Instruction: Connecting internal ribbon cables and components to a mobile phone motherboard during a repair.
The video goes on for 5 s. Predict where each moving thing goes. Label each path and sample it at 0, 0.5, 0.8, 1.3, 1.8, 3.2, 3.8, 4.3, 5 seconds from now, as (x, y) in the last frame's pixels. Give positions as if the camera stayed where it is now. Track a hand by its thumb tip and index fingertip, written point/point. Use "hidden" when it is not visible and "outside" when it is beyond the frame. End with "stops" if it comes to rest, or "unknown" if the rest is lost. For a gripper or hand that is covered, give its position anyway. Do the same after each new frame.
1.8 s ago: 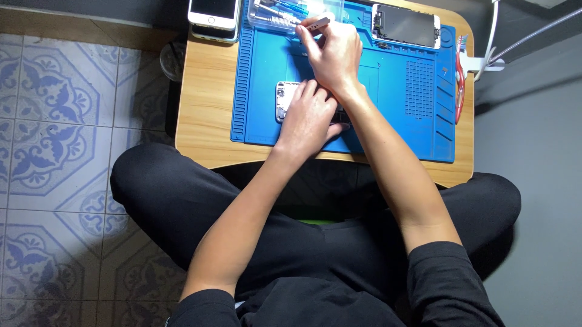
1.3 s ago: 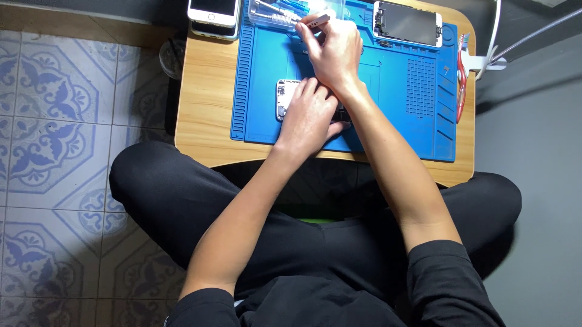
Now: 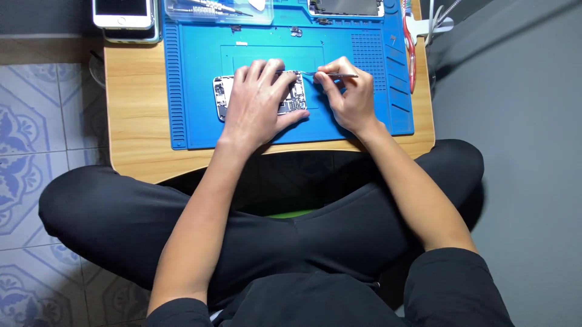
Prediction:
metal tweezers: (331, 74) (327, 78) (327, 79) (326, 79) (326, 81) (383, 49) (390, 43) hidden hidden
right hand: (319, 73)/(321, 74) (315, 77)/(318, 77) (316, 77)/(318, 76) (315, 78)/(317, 76) (314, 79)/(318, 78) (375, 40)/(371, 38) (387, 41)/(385, 30) (380, 51)/(380, 35) (378, 53)/(381, 34)

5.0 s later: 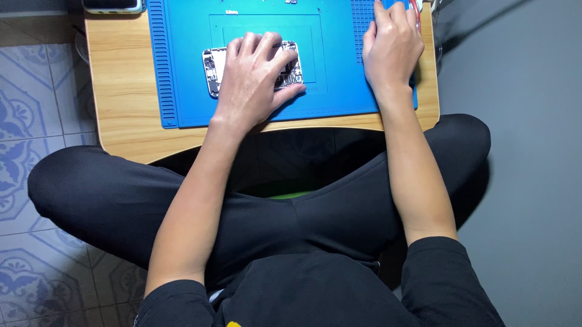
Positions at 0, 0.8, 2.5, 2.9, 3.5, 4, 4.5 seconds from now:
blue precision screwdriver: hidden hidden hidden (328, 15) (316, 13) (308, 20) (307, 21)
right hand: (375, 21)/outside (374, 22)/(377, 2) outside (321, 10)/outside (303, 27)/outside (299, 30)/(318, 2) (297, 30)/(316, 3)

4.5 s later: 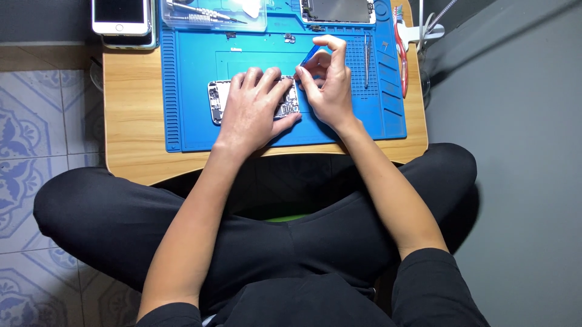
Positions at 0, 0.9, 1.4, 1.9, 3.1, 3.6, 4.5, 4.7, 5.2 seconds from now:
left hand: (299, 115)/(289, 81) (300, 116)/(290, 81) (288, 87)/(285, 84) stops
right hand: (297, 66)/(315, 45) (303, 62)/(325, 40) (299, 74)/(326, 50) (296, 76)/(322, 52) (295, 77)/(321, 51) (295, 78)/(320, 53) (295, 77)/(319, 52) (296, 77)/(320, 51) (300, 72)/(329, 48)

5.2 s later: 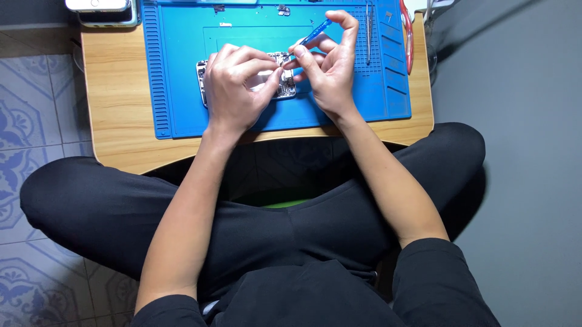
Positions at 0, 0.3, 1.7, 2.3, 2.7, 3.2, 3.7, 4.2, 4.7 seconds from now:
blue precision screwdriver: (307, 39) (308, 41) (303, 46) (302, 46) (307, 34) (297, 34) (295, 37) stops
left hand: (282, 66)/(278, 69) (280, 69)/(280, 69) (282, 69)/(276, 70) (283, 70)/(276, 67) (300, 95)/(282, 61) stops
right hand: (295, 48)/(325, 20) (293, 52)/(324, 21) (286, 60)/(315, 28) (287, 58)/(317, 26) (295, 42)/(316, 19) (289, 42)/(301, 15) (288, 44)/(298, 20) stops

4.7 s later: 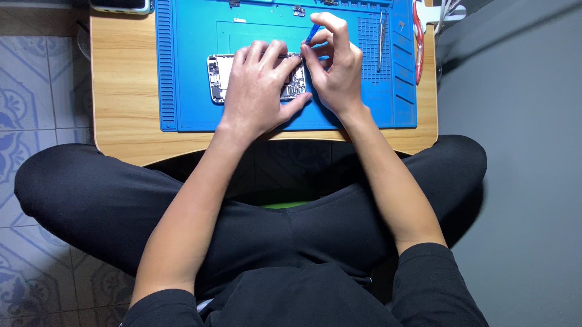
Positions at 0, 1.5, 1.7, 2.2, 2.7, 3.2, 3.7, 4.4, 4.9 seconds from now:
right hand: (301, 44)/(313, 19) (304, 33)/(307, 15) (303, 33)/(308, 18) (308, 29)/(306, 19) (312, 29)/(306, 19) (308, 30)/(314, 27) (310, 31)/(311, 21) (303, 32)/(313, 28) (302, 36)/(313, 36)

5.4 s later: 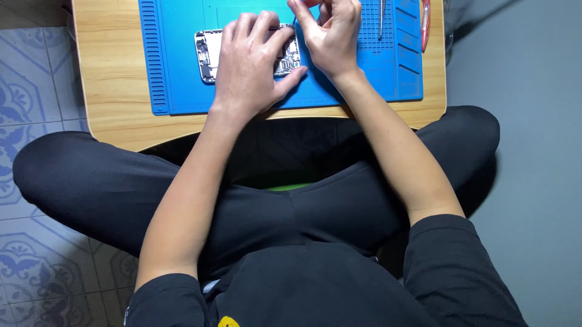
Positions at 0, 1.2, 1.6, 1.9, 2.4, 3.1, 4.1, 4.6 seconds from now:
right hand: outside/(303, 5) (293, 4)/(308, 9) (294, 5)/(306, 9) (292, 5)/(306, 10) (292, 5)/(304, 9) (295, 5)/(307, 11) outside/(336, 1) outside/(333, 2)

